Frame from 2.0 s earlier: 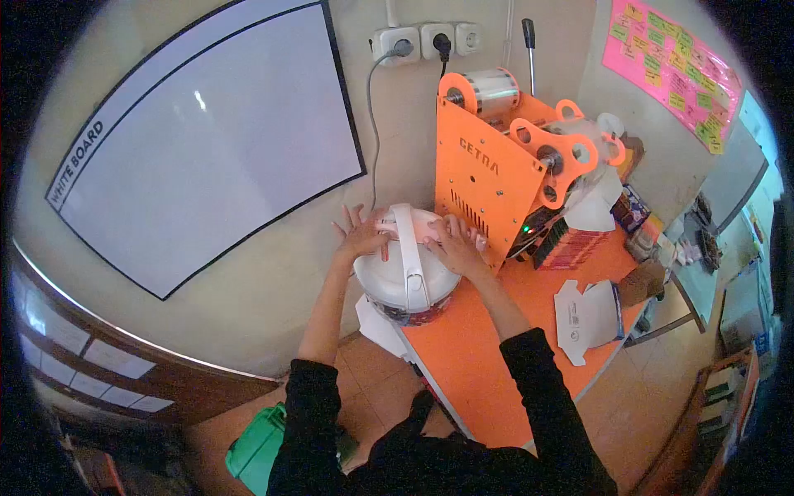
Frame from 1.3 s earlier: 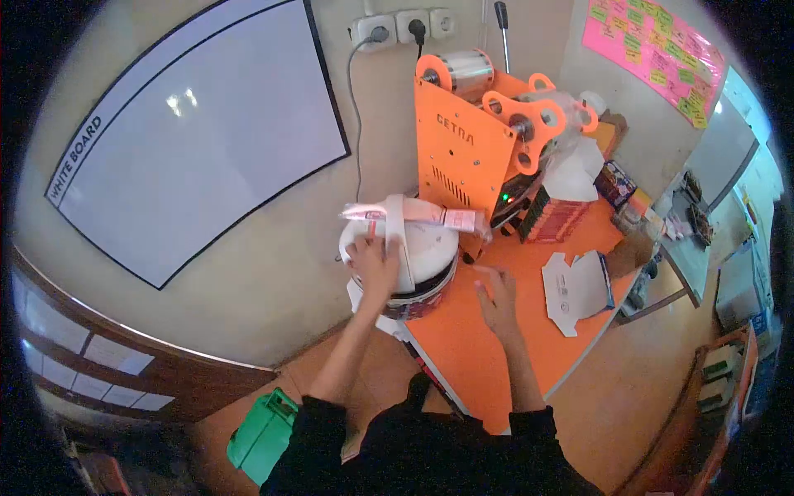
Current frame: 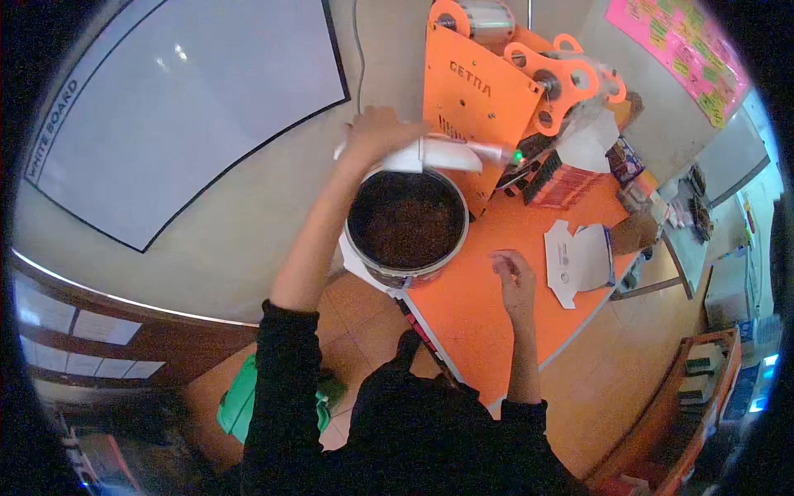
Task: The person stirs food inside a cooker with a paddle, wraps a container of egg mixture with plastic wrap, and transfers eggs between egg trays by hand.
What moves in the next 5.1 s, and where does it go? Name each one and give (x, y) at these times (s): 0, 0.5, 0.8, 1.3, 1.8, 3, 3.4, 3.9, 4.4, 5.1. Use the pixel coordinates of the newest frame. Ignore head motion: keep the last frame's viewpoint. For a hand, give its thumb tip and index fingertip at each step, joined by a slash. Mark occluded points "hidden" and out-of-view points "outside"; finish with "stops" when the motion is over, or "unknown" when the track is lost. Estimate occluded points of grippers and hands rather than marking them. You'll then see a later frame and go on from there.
white rice cooker lid: (412, 154) (397, 211) (399, 205) (407, 191) (417, 128) (403, 108) (404, 105) (406, 115) (411, 122) (404, 104)
pale pink rice paddle: hidden (361, 165) (364, 164) (460, 76) (493, 234) (387, 228) (389, 227) (383, 239) (431, 215) (390, 209)
left hand: (430, 134)/(389, 131) (417, 221)/(389, 202) (417, 229)/(392, 205) (418, 176)/(391, 168) (422, 74)/(398, 84) (422, 60)/(402, 54) (395, 64)/(385, 54) (380, 86)/(371, 85) (394, 97)/(385, 94) (385, 91)/(380, 86)
right hand: (499, 259)/(495, 257) (367, 167)/(367, 152) (352, 168)/(354, 148) (478, 97)/(482, 89) (505, 268)/(505, 248) (402, 230)/(401, 230) (401, 225)/(403, 221) (393, 235)/(397, 230) (439, 220)/(444, 222) (391, 217)/(400, 219)

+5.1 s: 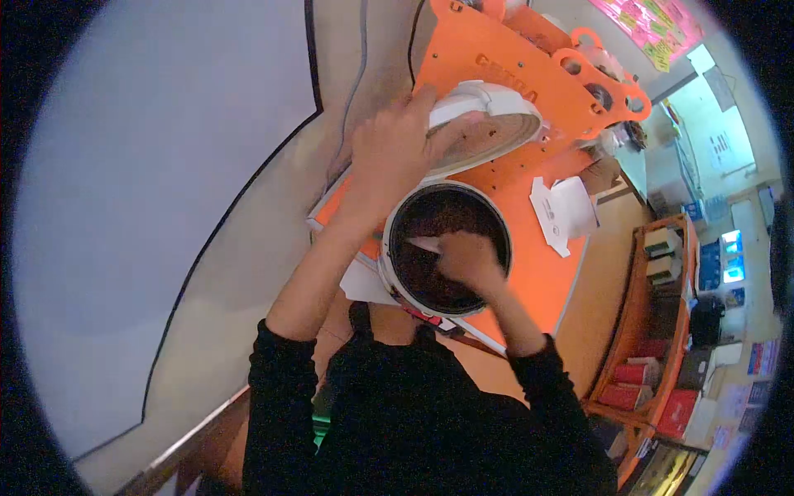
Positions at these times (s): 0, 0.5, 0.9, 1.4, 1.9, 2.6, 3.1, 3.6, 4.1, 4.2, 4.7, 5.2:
white rice cooker lid: (474, 131) (470, 125) (480, 123) (485, 124) (490, 123) (487, 127) (500, 142) (500, 147) (483, 148) (484, 149) (489, 144) (487, 139)
pale pink rice paddle: (434, 246) (430, 257) (466, 217) (454, 228) (472, 217) (445, 264) (428, 239) (462, 269) (457, 224) (455, 226) (460, 233) (447, 225)
left hand: (470, 122)/(431, 103) (473, 115)/(430, 101) (477, 114)/(440, 98) (478, 117)/(439, 100) (489, 133)/(449, 107) (481, 116)/(442, 101) (494, 130)/(457, 108) (485, 119)/(454, 103) (409, 151)/(417, 139) (411, 153)/(417, 140) (412, 141)/(419, 136) (413, 140)/(418, 128)
right hand: (445, 257)/(448, 251) (437, 268)/(442, 263) (473, 227)/(474, 226) (460, 241)/(467, 245) (472, 206)/(479, 212) (458, 270)/(465, 260) (442, 251)/(438, 243) (482, 279)/(482, 273) (467, 227)/(461, 226) (466, 229)/(450, 226) (478, 238)/(469, 233) (469, 241)/(465, 228)

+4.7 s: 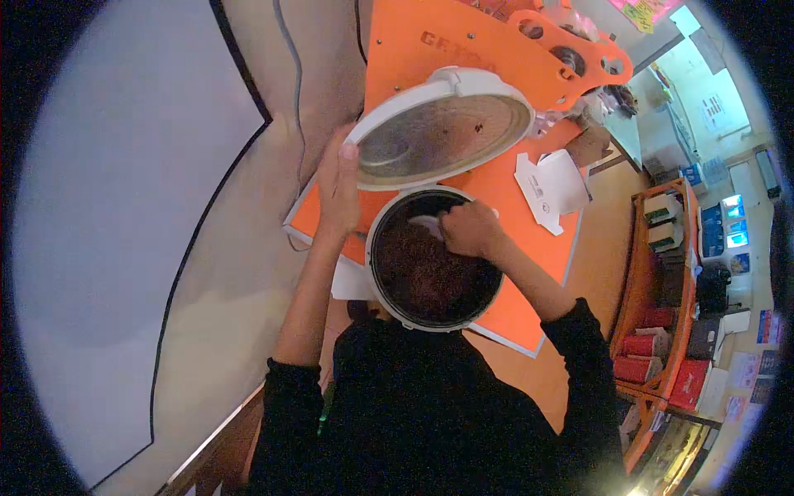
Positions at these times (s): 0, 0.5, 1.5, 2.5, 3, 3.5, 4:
pale pink rice paddle: (433, 226) (416, 220) (416, 254) (438, 266) (448, 221) (440, 259) (466, 244)
right hand: (452, 230)/(443, 225) (441, 234)/(435, 221) (436, 256)/(418, 249) (449, 265)/(457, 259) (449, 219)/(455, 221) (438, 262)/(448, 259) (473, 248)/(472, 259)

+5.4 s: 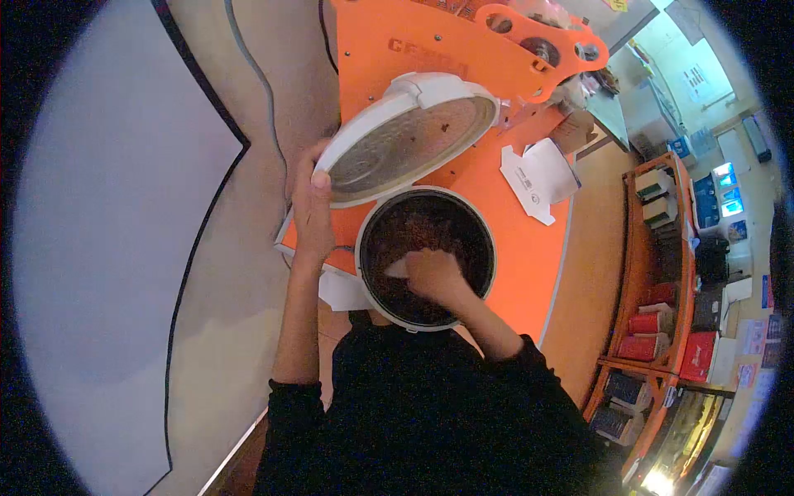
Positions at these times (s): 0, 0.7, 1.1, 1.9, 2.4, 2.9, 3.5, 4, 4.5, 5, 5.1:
pale pink rice paddle: (403, 268) (415, 239) (416, 263) (420, 217) (444, 220) (421, 224) (433, 248) (451, 239) (442, 266) (431, 269) (436, 273)
left hand: (320, 172)/(331, 149) (321, 173)/(334, 149) (320, 169)/(331, 146) (322, 176)/(332, 152) (324, 178)/(334, 152) (328, 181)/(337, 154) (326, 182)/(337, 156) (329, 191)/(334, 165) (340, 192)/(342, 162) (333, 183)/(345, 156) (334, 185)/(346, 159)
right hand: (413, 275)/(417, 268) (415, 240)/(432, 248) (435, 267)/(440, 258) (441, 220)/(448, 221) (449, 229)/(449, 225) (425, 236)/(421, 235) (442, 253)/(438, 251) (458, 246)/(467, 244) (443, 267)/(461, 263) (438, 267)/(446, 267) (443, 279)/(451, 280)

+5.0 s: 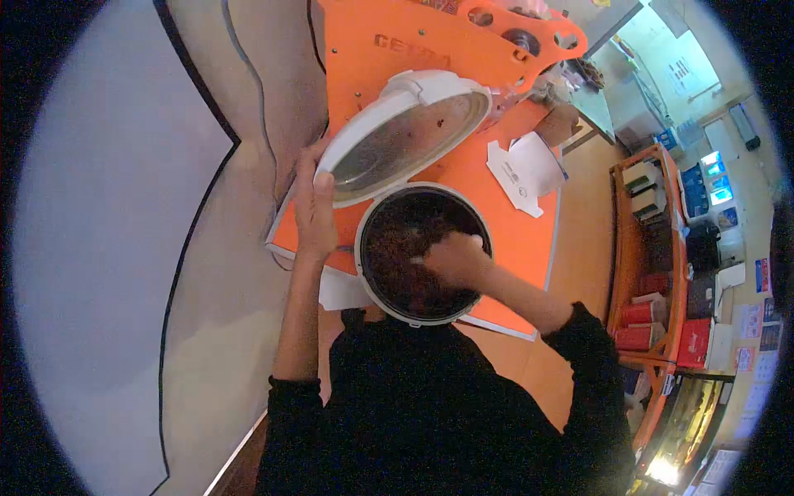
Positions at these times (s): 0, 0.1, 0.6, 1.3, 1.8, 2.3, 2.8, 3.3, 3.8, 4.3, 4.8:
pale pink rice paddle: (422, 260) (427, 264) (412, 253) (414, 270) (445, 251) (412, 269) (413, 262) (426, 247) (421, 213) (447, 230) (431, 284)
left hand: (324, 171)/(334, 147) (324, 173)/(336, 150) (329, 168)/(335, 144) (323, 168)/(333, 147) (327, 169)/(335, 147) (326, 172)/(334, 149) (325, 171)/(334, 149) (326, 172)/(332, 148) (332, 174)/(334, 147) (329, 173)/(335, 147) (345, 178)/(341, 145)
right hand: (429, 258)/(436, 258) (434, 270)/(442, 271) (429, 254)/(415, 250) (432, 273)/(435, 268) (449, 247)/(464, 243) (416, 264)/(424, 259) (415, 260)/(422, 257) (432, 251)/(444, 254) (440, 226)/(436, 221) (450, 238)/(457, 239) (433, 275)/(438, 272)

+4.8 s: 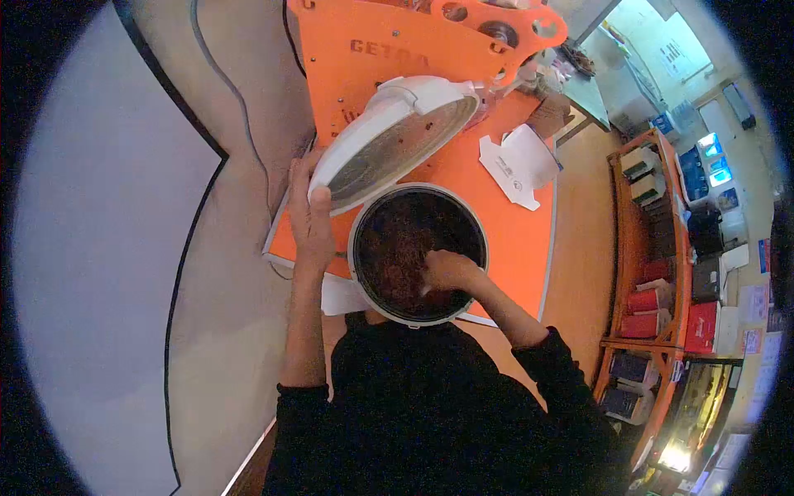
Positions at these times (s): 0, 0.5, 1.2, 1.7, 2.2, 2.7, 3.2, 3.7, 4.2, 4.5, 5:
white rice cooker lid: (396, 144) (394, 145) (390, 144) (388, 144) (408, 174) (428, 254) (426, 250) (426, 250) (426, 250) hidden hidden
pale pink rice paddle: (427, 285) (439, 225) (416, 287) (422, 270) (483, 252) (556, 237) (472, 237) (475, 228) (491, 251) hidden hidden
left hand: (324, 188)/(321, 154) (320, 184)/(325, 157) (312, 185)/(314, 154) (311, 184)/(317, 155) (344, 231)/(345, 189) (412, 321)/(412, 288) (452, 344)/(439, 299) (438, 316)/(430, 298) (506, 309)/(493, 308) (587, 268)/(584, 256) (639, 229)/(637, 227)
right hand: (427, 276)/(433, 273) (454, 231)/(456, 231) (408, 291)/(433, 279) (436, 275)/(419, 272) (504, 256)/(503, 252) (572, 259)/(562, 254) (503, 252)/(492, 233) (505, 261)/(507, 235) (580, 319)/(578, 309) (621, 283)/(616, 280) (628, 325)/(623, 327)

